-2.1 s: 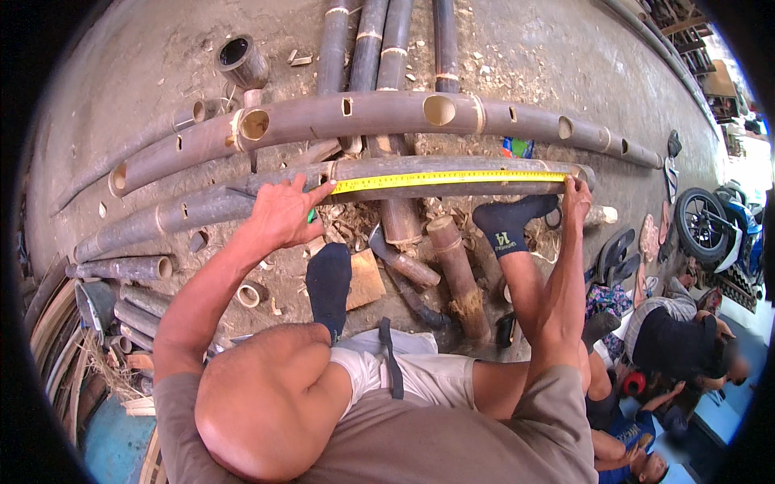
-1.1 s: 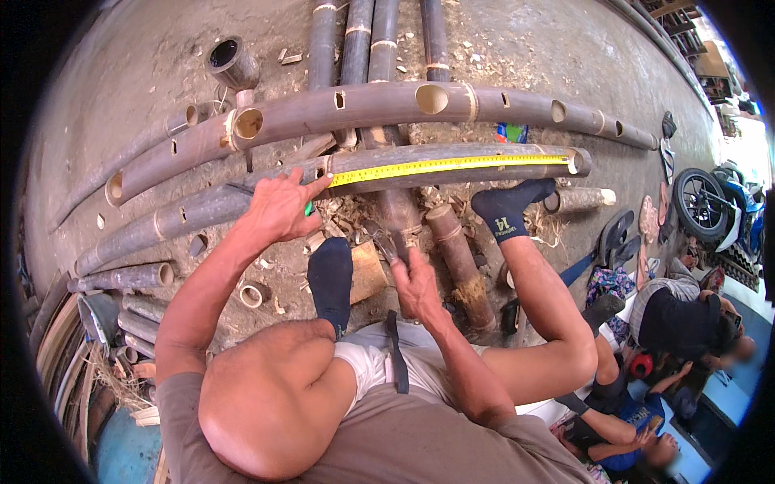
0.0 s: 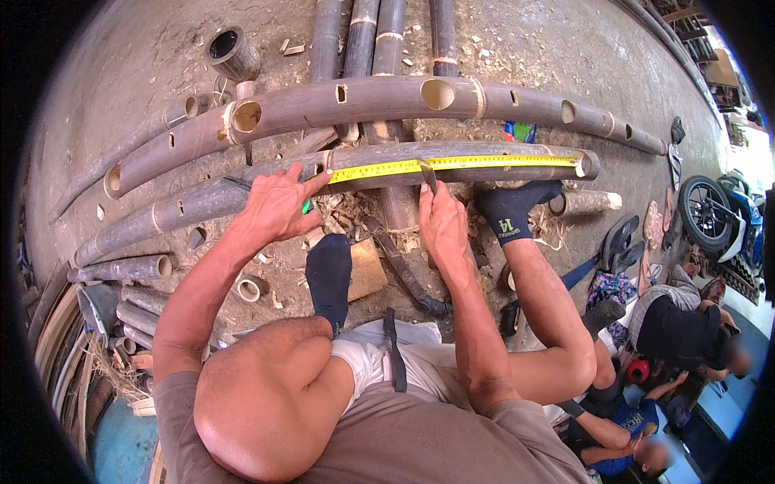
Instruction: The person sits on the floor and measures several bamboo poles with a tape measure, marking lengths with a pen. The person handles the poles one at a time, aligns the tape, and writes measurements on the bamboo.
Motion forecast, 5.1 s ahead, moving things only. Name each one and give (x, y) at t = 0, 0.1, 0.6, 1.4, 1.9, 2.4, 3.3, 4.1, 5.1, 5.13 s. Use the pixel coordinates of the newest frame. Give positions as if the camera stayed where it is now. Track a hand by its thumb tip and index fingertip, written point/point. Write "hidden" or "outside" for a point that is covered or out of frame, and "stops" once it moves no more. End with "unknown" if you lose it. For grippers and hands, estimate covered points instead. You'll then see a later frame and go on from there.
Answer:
green tape measure with yellow blade: (304, 206) (304, 209) (325, 255) (313, 243) (307, 233) (290, 218) (206, 223) (207, 218) (225, 247) (224, 247)
short knife with wooden handle: (432, 200) (432, 198) (436, 242) (437, 219) (568, 211) (575, 179) (586, 175) (362, 200) (233, 244) (234, 245)
left hand: (310, 217)/(324, 173) (310, 219)/(323, 176) (327, 268)/(340, 228) (319, 254)/(331, 212) (314, 250)/(332, 204) (296, 234)/(315, 188) (211, 237)/(225, 196) (211, 231)/(225, 194) (228, 262)/(238, 226) (227, 261)/(238, 226)
right hand: (426, 186)/(434, 188) (425, 187)/(435, 188) (430, 225)/(440, 226) (428, 209)/(438, 211) (578, 190)/(569, 194) (573, 156)/(567, 165) (579, 156)/(578, 164) (382, 180)/(379, 197) (257, 217)/(271, 219) (257, 217)/(271, 218)

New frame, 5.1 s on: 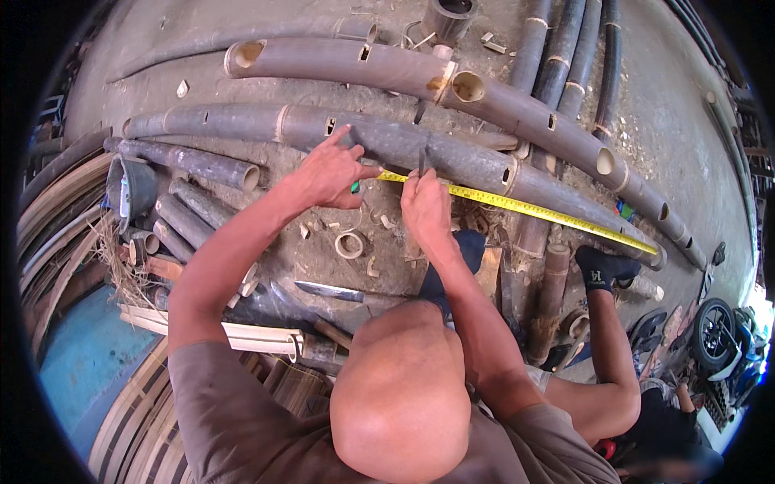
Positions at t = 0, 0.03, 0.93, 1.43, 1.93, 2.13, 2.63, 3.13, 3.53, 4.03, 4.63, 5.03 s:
green tape measure with yellow blade: (354, 186) (352, 187) (349, 182) (351, 180) (347, 179) (343, 178) (370, 202) (411, 224) (468, 252) (497, 249) (532, 255) (642, 218)
short knife with wooden handle: (419, 194) (418, 195) (417, 191) (439, 202) (425, 212) (489, 257) (515, 267) (510, 292) stops
left hand: (352, 204)/(378, 173) (351, 203)/(377, 172) (350, 200)/(374, 168) (349, 196)/(376, 165) (347, 197)/(372, 165) (345, 195)/(371, 163) (364, 220)/(399, 189) (413, 246)/(439, 215) (475, 273)/(491, 237) (517, 255)/(512, 213) (539, 191)/(535, 199) (349, 44)/(363, 52)
right hand: (411, 175)/(419, 183) (411, 175)/(418, 182) (411, 173)/(417, 181) (432, 173)/(437, 184) (416, 186)/(422, 196) (477, 237)/(481, 245) (505, 257)/(514, 257) (553, 241)/(543, 231) (564, 243)/(554, 236) (512, 235)/(495, 226) (532, 244)/(532, 230) (630, 212)/(630, 197)

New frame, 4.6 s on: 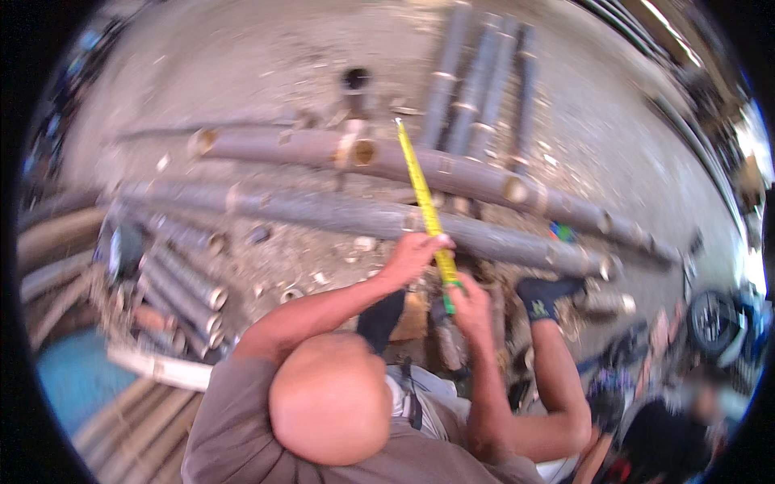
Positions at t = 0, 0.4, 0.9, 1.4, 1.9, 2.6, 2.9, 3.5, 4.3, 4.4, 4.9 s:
green tape measure with yellow blade: (452, 296) (554, 232) (561, 192) (566, 190) (604, 227) (615, 227) (611, 225) (615, 224) (562, 207) (560, 206) (553, 202)
left hand: (442, 236)/(446, 244) (274, 137)/(286, 141) (275, 136)/(286, 144) (224, 143)/(218, 141) (206, 143)/(203, 141) (215, 146)/(207, 134) (254, 156)/(243, 137) (440, 199)/(480, 160) (338, 194)/(377, 153) stops
right hand: (451, 287)/(453, 274) (556, 233)/(553, 218) (567, 200)/(562, 186) (567, 201)/(563, 184) (598, 230)/(597, 219) (602, 223)/(612, 223) (601, 221)/(611, 223) (601, 219)/(611, 224) (549, 207)/(566, 212) (547, 206)/(565, 215) (543, 202)/(562, 210)

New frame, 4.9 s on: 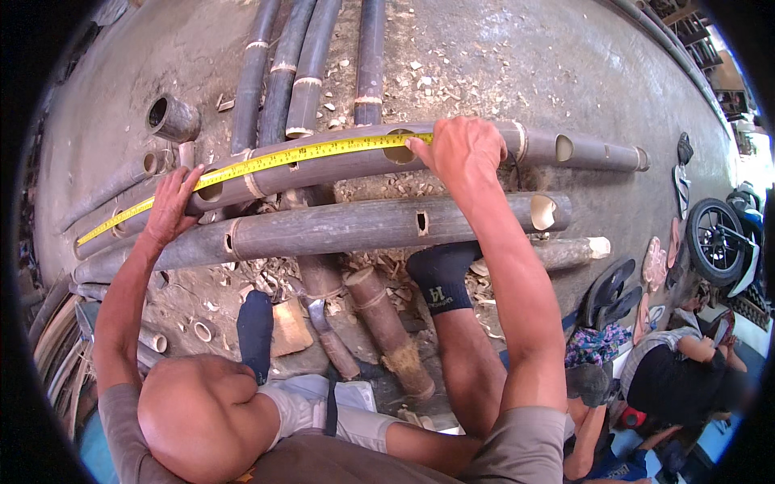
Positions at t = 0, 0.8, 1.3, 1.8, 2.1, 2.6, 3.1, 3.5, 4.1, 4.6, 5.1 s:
green tape measure with yellow blade: (437, 139) (441, 136) (441, 135) (444, 136) (448, 137) (453, 140) (452, 137) (437, 154) (384, 206) (344, 235) (311, 326)
long grey bamboo pole with small slots: (206, 246) (206, 246) (206, 246) (206, 246) (206, 246) (206, 246) (206, 246) (206, 246) (206, 246) (220, 241) (269, 227)
left hand: (192, 217)/(199, 165) (192, 216)/(200, 160) (191, 218)/(199, 160) (193, 219)/(201, 162) (195, 218)/(203, 162) (200, 216)/(205, 163) (184, 221)/(185, 164) (178, 223)/(176, 176) (291, 191)/(297, 139) (202, 240)/(188, 206) (183, 263)/(177, 226)
right hand: (414, 146)/(454, 147) (419, 138)/(454, 136) (420, 140)/(455, 141) (423, 140)/(459, 144) (424, 140)/(462, 144) (428, 143)/(465, 145) (432, 141)/(470, 146) (419, 159)/(441, 144) (356, 209)/(379, 182) (326, 238)/(341, 214) (309, 306)/(304, 301)

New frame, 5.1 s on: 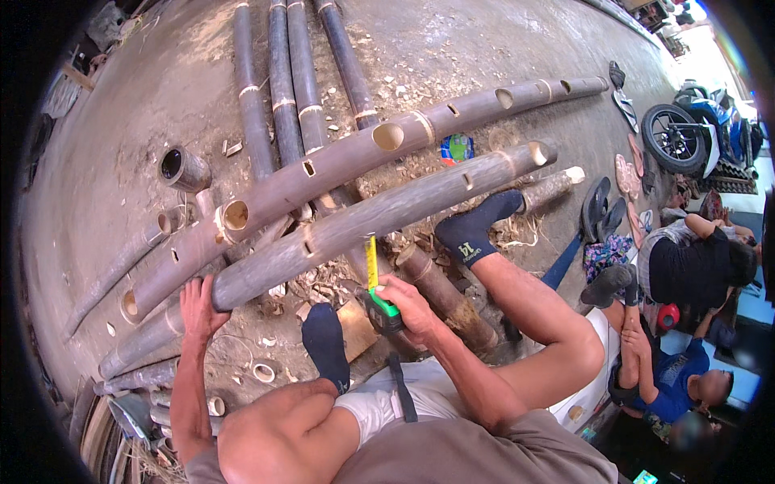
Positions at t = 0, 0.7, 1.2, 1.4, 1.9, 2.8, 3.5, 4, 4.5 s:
green tape measure with yellow blade: (384, 307) (405, 284) (386, 287) (374, 282) (344, 287) (333, 288) (301, 286) (320, 290) (321, 289)
long grey bamboo pole with small slots: (303, 249) (344, 231) (361, 221) (396, 203) stops
left hand: (224, 311)/(211, 274) (299, 288)/(285, 236) (251, 306)/(243, 256) (277, 294)/(270, 242) (355, 318)/(346, 258) (345, 298)/(338, 275) (317, 300)/(313, 264) (336, 303)/(330, 269) (338, 302)/(330, 267)
right hand: (378, 288)/(369, 289) (419, 258)/(402, 264) (395, 263)/(384, 264) (383, 260)/(375, 258) (357, 256)/(351, 258) (400, 241)/(398, 254) (515, 170)/(511, 177) (530, 159)/(524, 163) (529, 158)/(522, 162)

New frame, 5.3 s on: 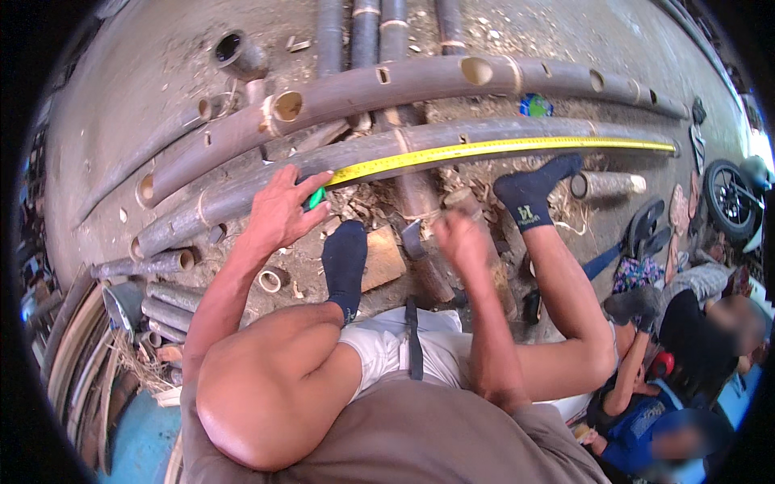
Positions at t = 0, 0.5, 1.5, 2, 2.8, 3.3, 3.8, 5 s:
green tape measure with yellow blade: (315, 197) (313, 192) (305, 191) (305, 190) (306, 190) (306, 190) (321, 219) (321, 219)
short knife with wooden handle: (426, 266) (426, 256) (436, 233) (429, 218) (400, 213) (385, 204) stops
left hand: (324, 209)/(325, 175) (321, 204)/(322, 173) (312, 202)/(311, 174) (314, 201)/(312, 175) (313, 199)/(311, 173) (315, 201)/(312, 176) (326, 230)/(324, 206) (330, 231)/(327, 204)
right hand: (440, 218)/(450, 224) (423, 264)/(431, 232) (441, 212)/(432, 212) (431, 201)/(429, 211) (399, 199)/(401, 198) (388, 189)/(396, 193) (382, 191)/(394, 193) (386, 196)/(400, 202)

